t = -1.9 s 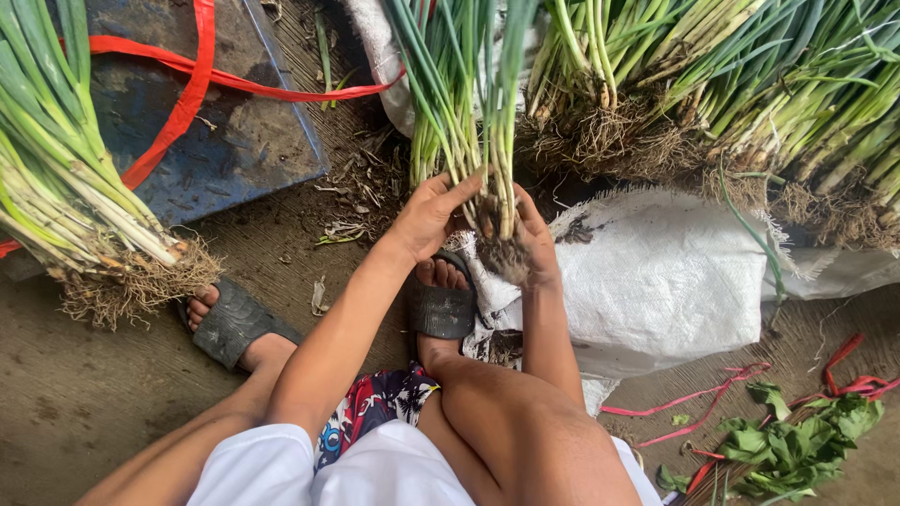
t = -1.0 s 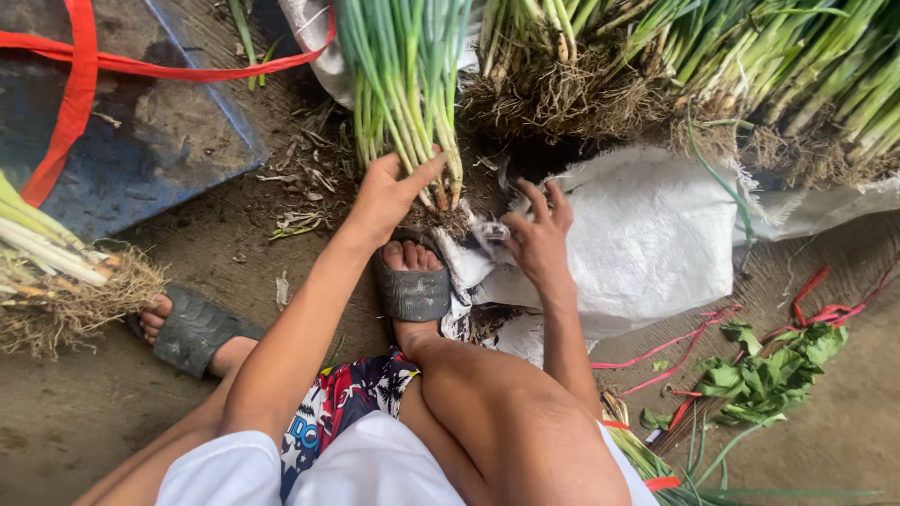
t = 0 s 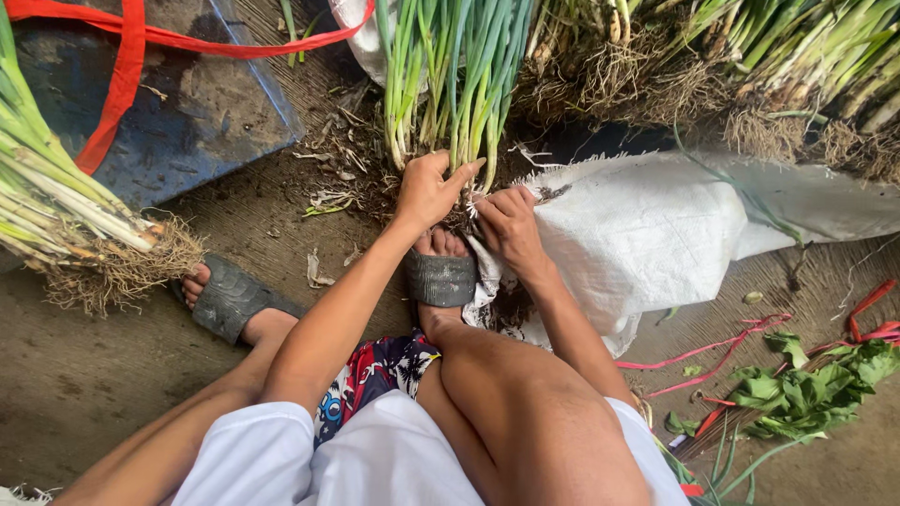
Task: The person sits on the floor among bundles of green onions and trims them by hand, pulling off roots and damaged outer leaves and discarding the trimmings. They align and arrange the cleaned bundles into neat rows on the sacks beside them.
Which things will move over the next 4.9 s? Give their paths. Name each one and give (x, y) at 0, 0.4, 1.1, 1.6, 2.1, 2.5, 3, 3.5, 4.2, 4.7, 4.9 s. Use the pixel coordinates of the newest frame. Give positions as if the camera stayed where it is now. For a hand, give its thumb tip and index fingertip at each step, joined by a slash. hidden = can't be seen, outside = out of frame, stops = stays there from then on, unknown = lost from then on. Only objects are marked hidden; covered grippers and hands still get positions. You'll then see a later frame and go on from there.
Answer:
bunch of green onions: (471, 91) (469, 96) (469, 97) (464, 98) (479, 88) (434, 94) (453, 97) (454, 108) (468, 105) stops
left hand: (478, 164)/(465, 169) (477, 167)/(457, 181) (476, 166)/(450, 187) (470, 165)/(467, 177) (479, 152)/(481, 145) (466, 148)/(471, 141) (471, 160)/(474, 158) (472, 162)/(461, 176) (484, 163)/(472, 166) (484, 158)/(471, 174) (487, 154)/(476, 163)
right hand: (479, 216)/(477, 203) (501, 228)/(500, 214) (485, 208)/(483, 191) (499, 225)/(496, 213) (489, 211)/(503, 191) (483, 224)/(477, 197) (477, 231)/(462, 202) (476, 228)/(465, 202) (476, 223)/(475, 198) (480, 233)/(474, 214) (488, 236)/(481, 209)

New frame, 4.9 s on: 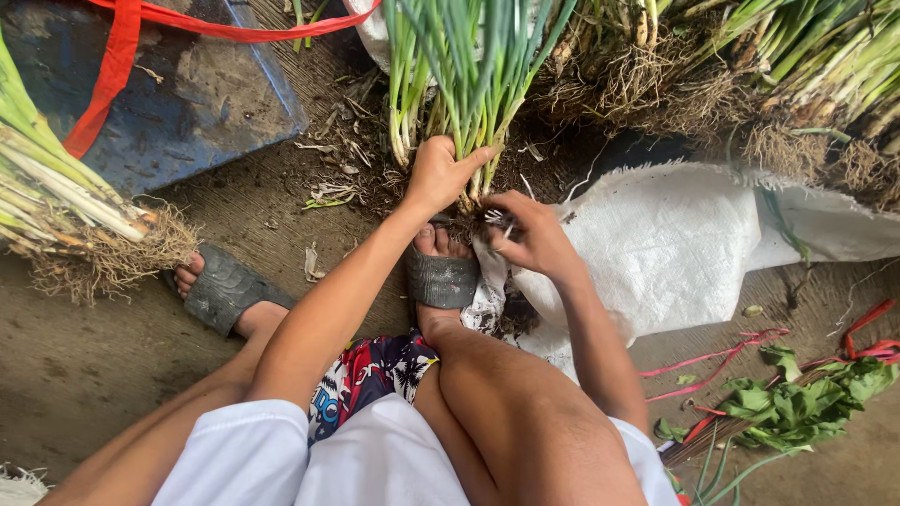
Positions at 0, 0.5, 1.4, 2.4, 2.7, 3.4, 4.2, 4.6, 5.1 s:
bunch of green onions: (475, 98) (485, 106) (495, 109) (494, 108) (497, 113) (448, 118) (315, 46) (453, 86) (456, 94)
left hand: (493, 150)/(482, 160) (498, 157)/(487, 164) (502, 153)/(485, 171) (501, 154)/(489, 162) (499, 157)/(487, 170) (455, 152)/(480, 131) (356, 103)/(373, 80) (462, 167)/(460, 144) (478, 192)/(478, 157)
right hand: (490, 235)/(485, 207) (484, 210)/(484, 197) (483, 231)/(488, 211) (480, 220)/(490, 198) (481, 217)/(485, 207) (522, 217)/(526, 209) (525, 140)/(505, 116) (507, 133)/(485, 120) (511, 137)/(532, 111)

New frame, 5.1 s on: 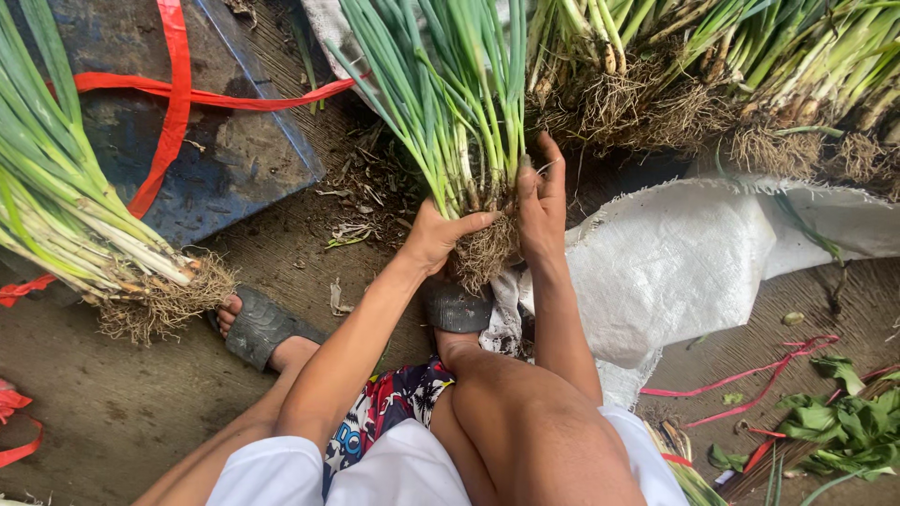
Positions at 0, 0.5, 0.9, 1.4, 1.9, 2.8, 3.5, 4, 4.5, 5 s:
left hand: (489, 221)/(487, 188) (482, 218)/(477, 188) (479, 208)/(474, 183) (471, 207)/(467, 183) (476, 206)/(476, 187) (467, 202)/(467, 181) (475, 203)/(475, 186) (483, 201)/(481, 182) (479, 197)/(476, 179) (478, 196)/(478, 179)
right hand: (517, 167)/(535, 141) (501, 190)/(506, 172) (514, 184)/(512, 191) (495, 179)/(494, 162) (503, 212)/(506, 203) (491, 205)/(493, 164) (460, 269)/(457, 266) (499, 184)/(508, 177) (490, 234)/(484, 222) (500, 190)/(504, 186)

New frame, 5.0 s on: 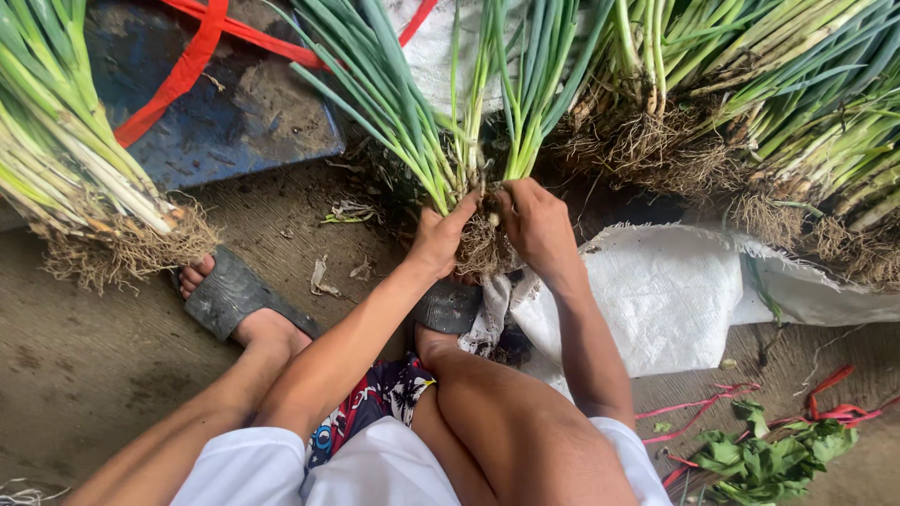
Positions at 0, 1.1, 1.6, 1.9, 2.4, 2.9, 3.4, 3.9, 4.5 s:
bunch of green onions: (464, 134) (467, 135) (464, 135) (454, 122) (480, 108) (417, 82) (448, 105) (422, 98) (431, 128)
left hand: (473, 197)/(474, 180) (479, 217)/(479, 191) (492, 213)/(488, 188) (480, 201)/(471, 187) (488, 147)/(492, 135) (449, 82)/(446, 93) (481, 125)/(473, 125) (451, 103)/(455, 98) (423, 152)/(450, 151)
right hand: (501, 196)/(505, 193) (507, 160)/(502, 175) (505, 166)/(498, 167) (519, 162)/(502, 168) (486, 176)/(480, 186) (491, 230)/(478, 232) (471, 182)/(484, 172) (535, 235)/(539, 223) (437, 181)/(462, 152)

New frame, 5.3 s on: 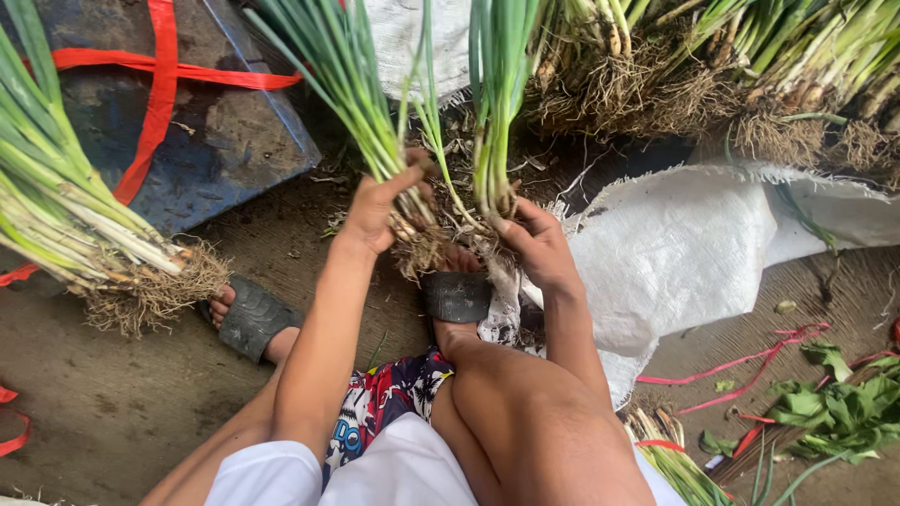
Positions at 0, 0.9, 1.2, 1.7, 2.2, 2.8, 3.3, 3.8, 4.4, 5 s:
bunch of green onions: (387, 148) (419, 113) (441, 113) (487, 105) (432, 85) (35, 72) (23, 106) (77, 87) (65, 85) (65, 85)
red plastic strap: (260, 80) (260, 80) (260, 80) (260, 80) (260, 80) (260, 80) (260, 80) (284, 105) (336, 79) outside
left hand: (421, 173)/(425, 157) (466, 150)/(463, 143) (490, 168)/(481, 163) (536, 168)/(533, 161) (542, 169)/(542, 72) (114, 6)/outside (280, 95)/(269, 100) (298, 86)/(296, 53) (283, 86)/(263, 51) (213, 88)/(197, 53)
right hand: (500, 220)/(490, 198) (657, 245)/(644, 233) (500, 260)/(546, 178) (520, 224)/(511, 194) (461, 202)/(472, 152) (230, 165)/(226, 126) (285, 188)/(342, 151) (364, 146)/(398, 137) (384, 19)/(411, 81) outside

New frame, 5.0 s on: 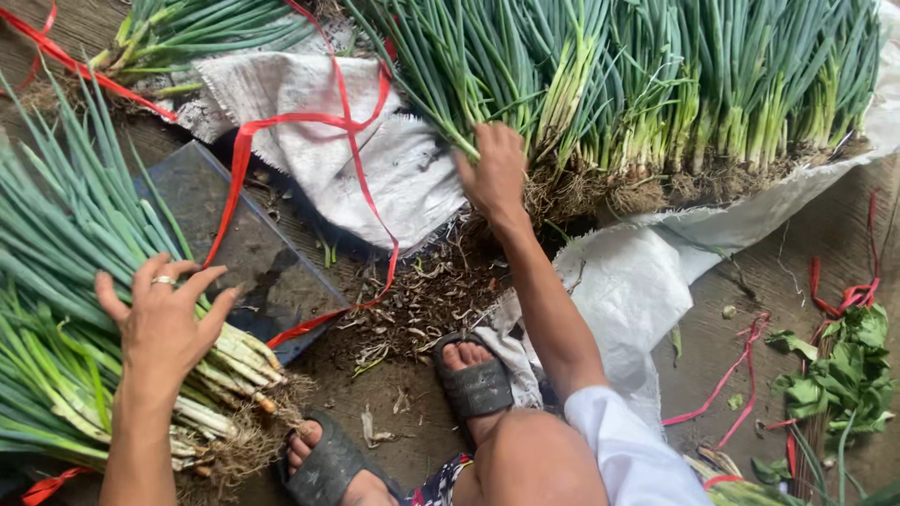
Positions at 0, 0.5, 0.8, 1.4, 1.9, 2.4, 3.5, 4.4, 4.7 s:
small bunch of green onions: (447, 112) (400, 215) (368, 224) (331, 249) (315, 212) (375, 245) (400, 246) (379, 245) (387, 248)
small bunch of green onions: (565, 98) (565, 98) (565, 98) (565, 98) (565, 98) (553, 162) (455, 193) (436, 210) (442, 214)
left hand: (235, 292)/(221, 270) (423, 242)/(447, 248) (381, 250)/(401, 259) (335, 280)/(352, 285) (357, 251)/(367, 259) (412, 274)/(415, 261) (459, 301)/(450, 274) (432, 301)/(428, 281) (437, 301)/(435, 282)
right hand: (453, 150)/(472, 124) (445, 281)/(441, 283) (495, 274)/(487, 286) (427, 376)/(424, 381) (488, 199)/(500, 187) (511, 237)/(502, 231) (462, 271)/(459, 246) (467, 347)/(466, 349) (468, 277)/(454, 285)

